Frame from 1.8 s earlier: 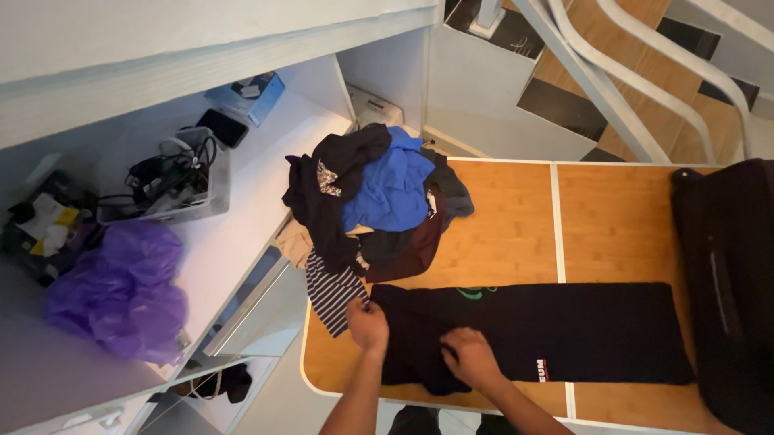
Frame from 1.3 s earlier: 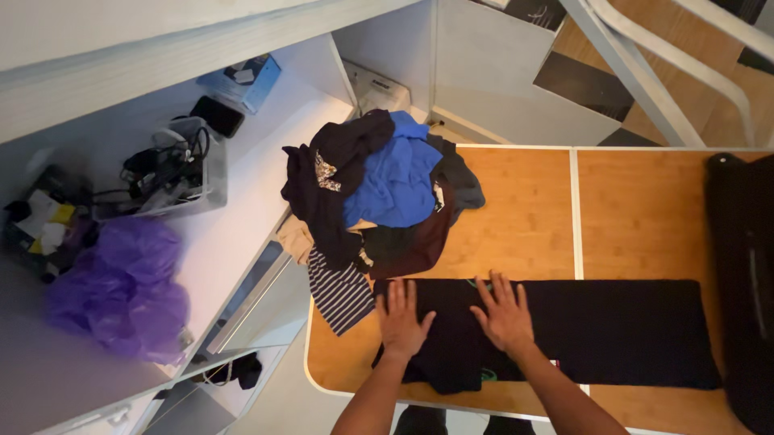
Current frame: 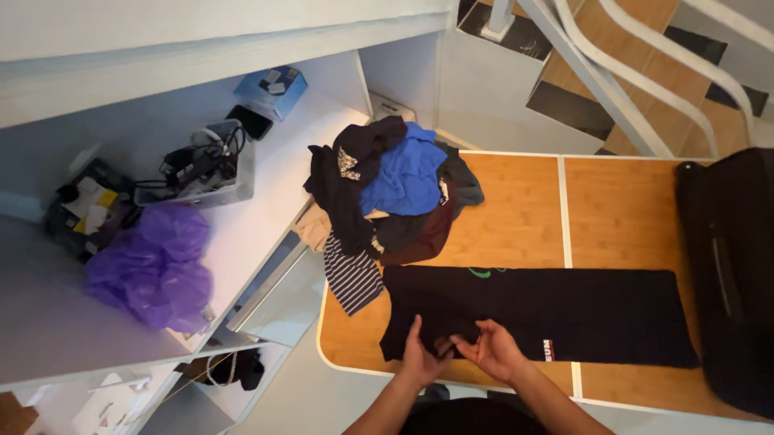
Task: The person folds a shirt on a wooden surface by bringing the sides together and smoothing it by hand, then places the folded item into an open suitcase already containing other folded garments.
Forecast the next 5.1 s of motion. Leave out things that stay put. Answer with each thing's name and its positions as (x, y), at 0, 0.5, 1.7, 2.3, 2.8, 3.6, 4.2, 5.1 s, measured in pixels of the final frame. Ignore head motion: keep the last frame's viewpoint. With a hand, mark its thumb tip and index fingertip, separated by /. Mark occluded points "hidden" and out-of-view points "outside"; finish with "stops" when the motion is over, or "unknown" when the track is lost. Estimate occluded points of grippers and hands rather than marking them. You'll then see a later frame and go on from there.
black T-shirt with green and white print: (536, 314) (532, 321) (524, 304) (527, 302) (528, 301) (549, 294) (535, 291) (515, 296)
left hand: (414, 319)/(435, 327) (423, 363)/(411, 360) (410, 279)/(401, 275) (436, 300)/(423, 271) (483, 293)/(469, 270) (639, 281)/(631, 274) (620, 274)/(610, 280) (596, 273)/(594, 271)
right hand: (478, 319)/(463, 321) (483, 349)/(484, 338) (469, 283)/(478, 275) (447, 295)/(454, 267) (534, 283)/(544, 268) (650, 321)/(663, 315) (643, 305)/(665, 304) (619, 309)/(630, 303)

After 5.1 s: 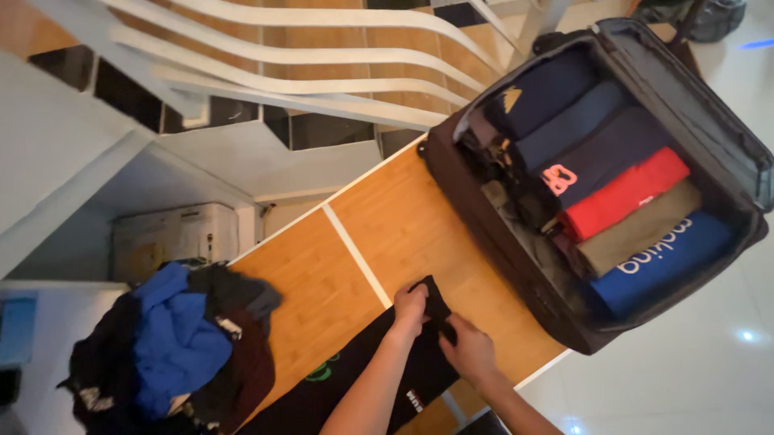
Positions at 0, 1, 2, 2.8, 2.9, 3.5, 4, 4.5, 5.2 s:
black T-shirt with green and white print: (357, 381) (347, 393) (332, 407) (333, 405) (332, 405) (378, 365) (352, 375) (345, 386) (338, 392)
left hand: (425, 289)/(426, 284) (342, 359)/(336, 344) (330, 395)/(319, 375) (356, 375)/(332, 361) (365, 375)/(338, 363) (423, 344)/(409, 326) (348, 350)/(355, 348) (333, 407)/(329, 383) (326, 386)/(308, 374)
right hand: (442, 334)/(448, 319) (353, 414)/(356, 399) (353, 360)/(345, 345) (388, 341)/(395, 307) (394, 342)/(401, 313) (429, 311)/(437, 305) (367, 363)/(360, 358) (361, 380)/(349, 360) (320, 390)/(304, 374)

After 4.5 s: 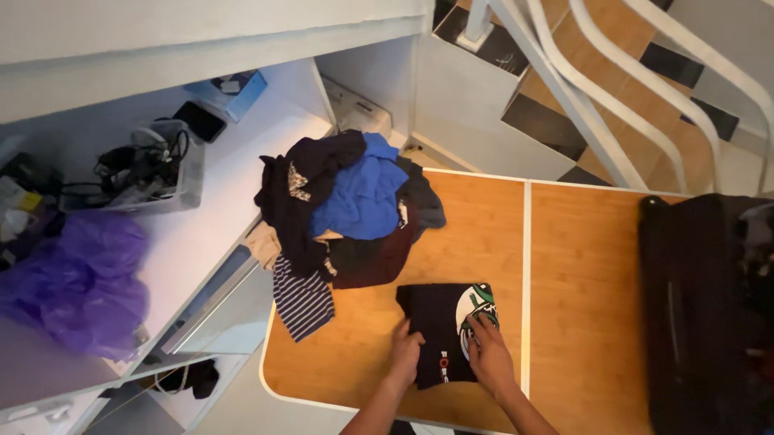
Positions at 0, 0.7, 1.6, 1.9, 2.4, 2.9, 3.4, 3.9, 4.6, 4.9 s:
black T-shirt with green and white print: (447, 332) (448, 333) (476, 316) (478, 313) (487, 320) (485, 326) (487, 326) (482, 327) (487, 323) (487, 315)
left hand: (424, 339)/(428, 319) (435, 320)/(424, 299) (485, 298)/(476, 263) (506, 307)/(510, 268) (497, 357)/(491, 322) (458, 373)/(467, 355) (459, 345)/(452, 339) (457, 339)/(446, 334) (461, 354)/(471, 334) (466, 344)/(467, 321)
right hand: (471, 339)/(470, 316) (437, 319)/(434, 298) (498, 313)/(514, 289) (506, 340)/(531, 319) (503, 396)/(509, 357) (500, 382)/(493, 359) (510, 353)/(514, 348) (503, 344)/(512, 344) (509, 369)/(508, 338) (520, 346)/(522, 323)

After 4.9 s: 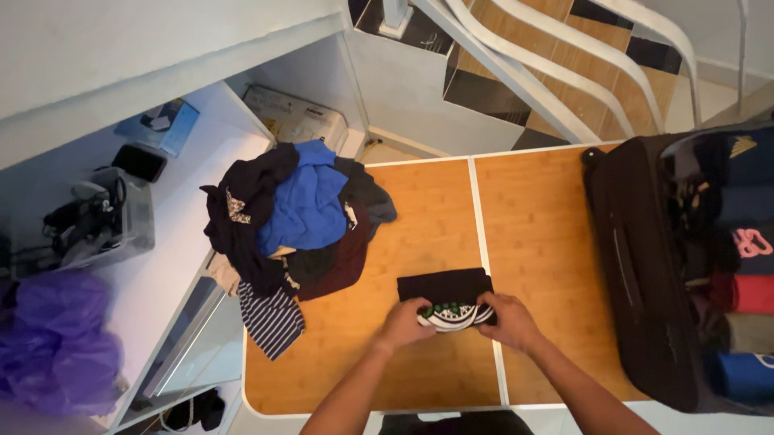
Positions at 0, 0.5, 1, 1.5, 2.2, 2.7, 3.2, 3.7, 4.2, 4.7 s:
black T-shirt with green and white print: (446, 300) (446, 286) (448, 289) (453, 309) (473, 355) (521, 362) (637, 353) outside (760, 375) outside
left hand: (431, 332)/(430, 309) (424, 282)/(417, 279) (423, 279)/(414, 286) (422, 309)/(407, 306) (439, 372)/(430, 360) (487, 375)/(480, 362) (600, 361)/(581, 344) (746, 349)/(723, 336) (730, 370)/(685, 352) outside
right hand: (482, 324)/(480, 300) (476, 274)/(481, 270) (472, 273)/(473, 277) (468, 295)/(467, 290) (489, 320)/(479, 319) (553, 330)/(536, 329) (689, 328)/(661, 321) outside outside outside

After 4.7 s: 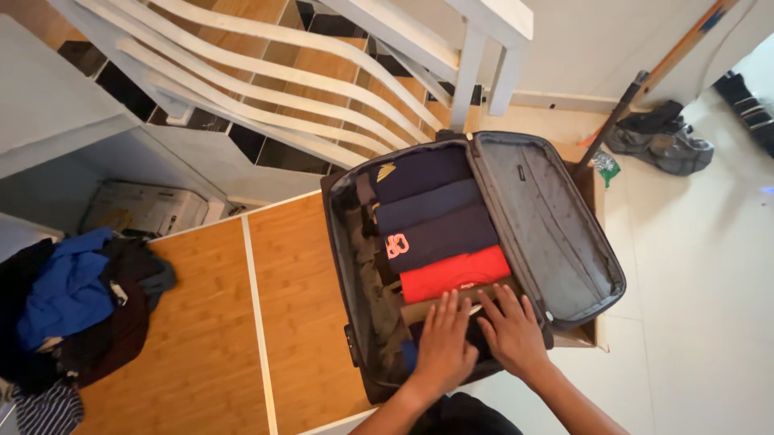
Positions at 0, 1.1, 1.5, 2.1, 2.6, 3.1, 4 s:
black T-shirt with green and white print: (474, 335) (467, 332) (470, 329) (459, 330) stops
left hand: (470, 344)/(464, 298) (462, 338)/(449, 304) (461, 323)/(443, 293) (453, 311)/(439, 286) stops
right hand: (481, 324)/(482, 292) (464, 333)/(469, 292) (468, 319)/(473, 282) (458, 309)/(453, 281) stops

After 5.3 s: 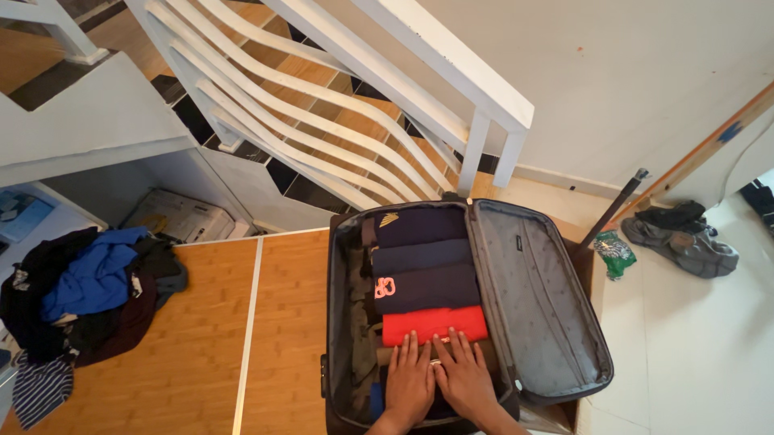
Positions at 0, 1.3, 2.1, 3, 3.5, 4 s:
black T-shirt with green and white print: (437, 391) (396, 397) hidden hidden hidden hidden
left hand: (432, 366)/(425, 340) (366, 407)/(338, 385) outside outside (130, 423)/(121, 414) (44, 391)/(33, 386)
right hand: (437, 366)/(437, 336) (399, 388)/(387, 353) (310, 430)/(295, 400) outside/(202, 421) (145, 407)/(141, 388) (71, 405)/(68, 387)

